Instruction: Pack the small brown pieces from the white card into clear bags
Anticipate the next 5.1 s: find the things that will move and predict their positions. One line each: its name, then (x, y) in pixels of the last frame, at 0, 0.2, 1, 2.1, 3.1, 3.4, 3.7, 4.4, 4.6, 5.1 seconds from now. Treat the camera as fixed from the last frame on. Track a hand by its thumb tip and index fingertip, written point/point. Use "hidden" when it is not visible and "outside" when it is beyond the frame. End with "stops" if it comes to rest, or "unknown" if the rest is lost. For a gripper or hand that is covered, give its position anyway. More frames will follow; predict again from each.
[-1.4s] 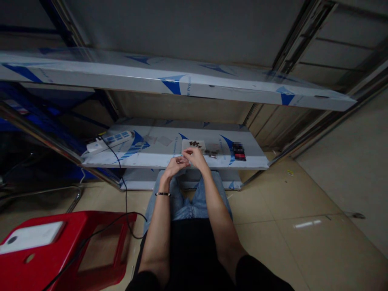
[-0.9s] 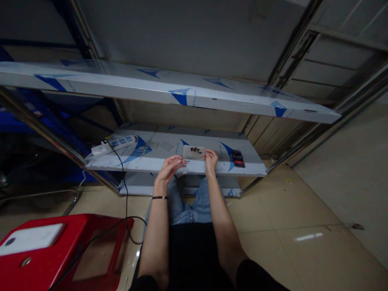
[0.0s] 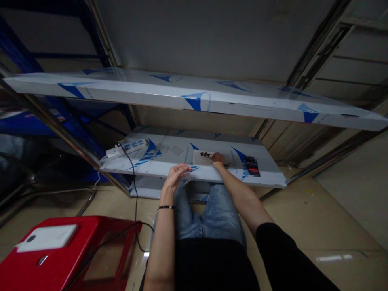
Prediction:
small clear plastic bag: (185, 176) (184, 177) (188, 177) (197, 177) (195, 175) (192, 172) (195, 173) (196, 178) (195, 179) (195, 174)
small brown piece: hidden hidden (210, 153) (200, 166) hidden hidden hidden hidden hidden hidden
small brown piece: hidden hidden hidden hidden hidden hidden (211, 157) (198, 165) (197, 166) hidden
left hand: (188, 167)/(188, 167) (186, 166)/(185, 166) (192, 168)/(190, 167) (204, 176)/(203, 174) (194, 165)/(194, 164) (187, 162)/(187, 161) (197, 164)/(197, 164) (204, 176)/(202, 175) (203, 176)/(201, 175) (198, 167)/(198, 166)
right hand: (212, 159)/(213, 159) (211, 160)/(213, 158) (211, 152)/(213, 152) (198, 169)/(197, 169) (212, 157)/(211, 156) (211, 158)/(210, 159) (210, 158)/(210, 159) (194, 167)/(196, 169) (193, 167)/(194, 168) (202, 158)/(199, 161)

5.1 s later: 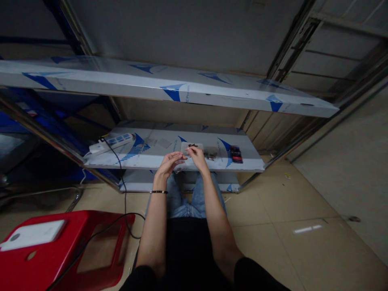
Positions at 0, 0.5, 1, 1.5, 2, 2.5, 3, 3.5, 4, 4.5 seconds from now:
small clear plastic bag: (181, 163) (182, 153) (185, 157) (184, 156) (185, 156) (189, 154) (185, 157) (185, 157) (184, 159) (179, 162)
left hand: (182, 156)/(183, 155) (182, 150)/(182, 145) (182, 149)/(183, 153) (180, 148)/(180, 151) (183, 151)/(182, 151) (186, 161)/(184, 151) (184, 151)/(184, 152) (182, 150)/(182, 151) (184, 153)/(184, 153) (181, 156)/(179, 157)
right hand: (187, 148)/(185, 151) (182, 157)/(184, 159) (188, 148)/(189, 152) (189, 149)/(189, 153) (190, 149)/(190, 152) (194, 148)/(193, 150) (190, 150)/(190, 153) (190, 150)/(190, 153) (187, 153)/(187, 154) (198, 151)/(195, 148)

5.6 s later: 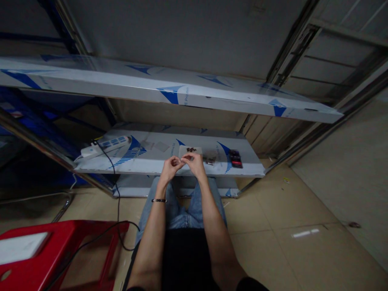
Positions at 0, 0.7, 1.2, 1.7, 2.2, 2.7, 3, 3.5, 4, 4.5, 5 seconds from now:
left hand: (186, 164)/(180, 164) (185, 159)/(188, 161) (181, 157)/(186, 158) (185, 159)/(188, 159) (183, 157)/(185, 157) (180, 154)/(181, 155) (179, 153)/(179, 156) (184, 157)/(183, 158) stops
right hand: (182, 158)/(182, 159) (186, 157)/(185, 158) (186, 156)/(183, 156) (187, 157)/(184, 155) (188, 152)/(188, 154) (190, 152)/(190, 155) (184, 153)/(185, 157) (183, 155)/(185, 160) (183, 159)/(185, 163) (186, 157)/(188, 160) (184, 160)/(187, 162)

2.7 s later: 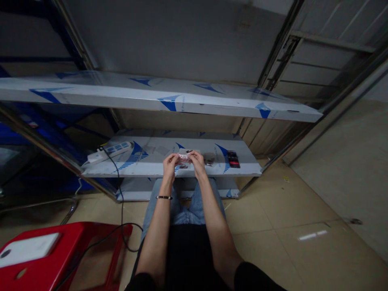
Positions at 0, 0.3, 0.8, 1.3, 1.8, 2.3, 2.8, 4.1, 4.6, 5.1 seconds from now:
small clear plastic bag: (184, 161) (181, 162) (182, 165) (183, 169) (184, 167) (184, 168) (188, 167) (209, 159) stops
small clear plastic bag: hidden hidden hidden hidden hidden hidden hidden hidden (161, 155) (177, 156)
left hand: (179, 155)/(180, 157) (178, 155)/(178, 157) (184, 158)/(183, 159) (181, 160)/(181, 162) (183, 160)/(183, 161) (183, 160)/(182, 161) (188, 163)/(187, 163) (193, 169)/(194, 168) (166, 161)/(167, 155) (173, 156)/(175, 155)
right hand: (188, 154)/(189, 156) (183, 154)/(184, 158) (182, 156)/(185, 161) (182, 160)/(185, 164) (185, 158)/(187, 162) (184, 161)/(186, 163) (189, 159)/(191, 161) (208, 162)/(213, 155) (185, 168)/(182, 161) (184, 164)/(182, 159)

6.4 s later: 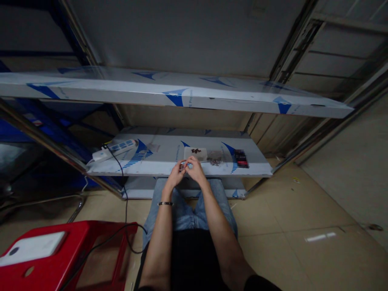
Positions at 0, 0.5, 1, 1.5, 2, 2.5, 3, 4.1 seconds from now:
small clear plastic bag: (186, 166) (182, 167) (181, 169) (181, 174) (183, 179) (178, 177) (180, 173) (181, 172)
left hand: (187, 169)/(188, 162) (184, 171)/(184, 168) (182, 172)/(184, 165) (185, 178)/(188, 176) (186, 179)/(186, 178) (182, 176)/(183, 176) (184, 172)/(184, 171) (184, 170)/(183, 169)
right hand: (188, 166)/(184, 167) (186, 169)/(179, 172) (186, 172)/(176, 171) (183, 178)/(182, 182) (197, 153)/(195, 150) (199, 152)/(198, 152) (199, 150)/(198, 150) (192, 156)/(190, 156)

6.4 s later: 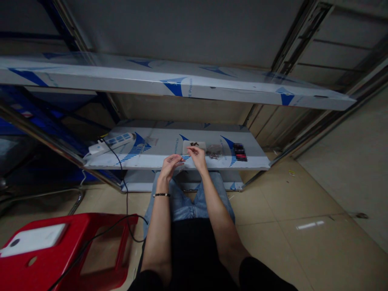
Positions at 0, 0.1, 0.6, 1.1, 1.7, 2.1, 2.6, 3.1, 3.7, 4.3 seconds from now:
small brown piece: hidden hidden hidden (196, 146) (184, 152) (183, 157) hidden hidden hidden hidden
small brown piece: hidden hidden hidden hidden hidden hidden hidden hidden (197, 145) (183, 156)
left hand: (182, 157)/(181, 158) (179, 157)/(179, 156) (182, 158)/(182, 159) (186, 162)/(185, 163) (187, 162)/(187, 161) (189, 162)/(188, 161) (187, 160)/(186, 161) (183, 161)/(181, 160) (183, 161)/(182, 160) (190, 165)/(187, 163)
right hand: (189, 150)/(187, 148) (198, 150)/(195, 148) (201, 149)/(199, 147) (198, 146)/(198, 147) (182, 154)/(182, 154) (183, 159)/(181, 158) (187, 151)/(184, 149) unknown

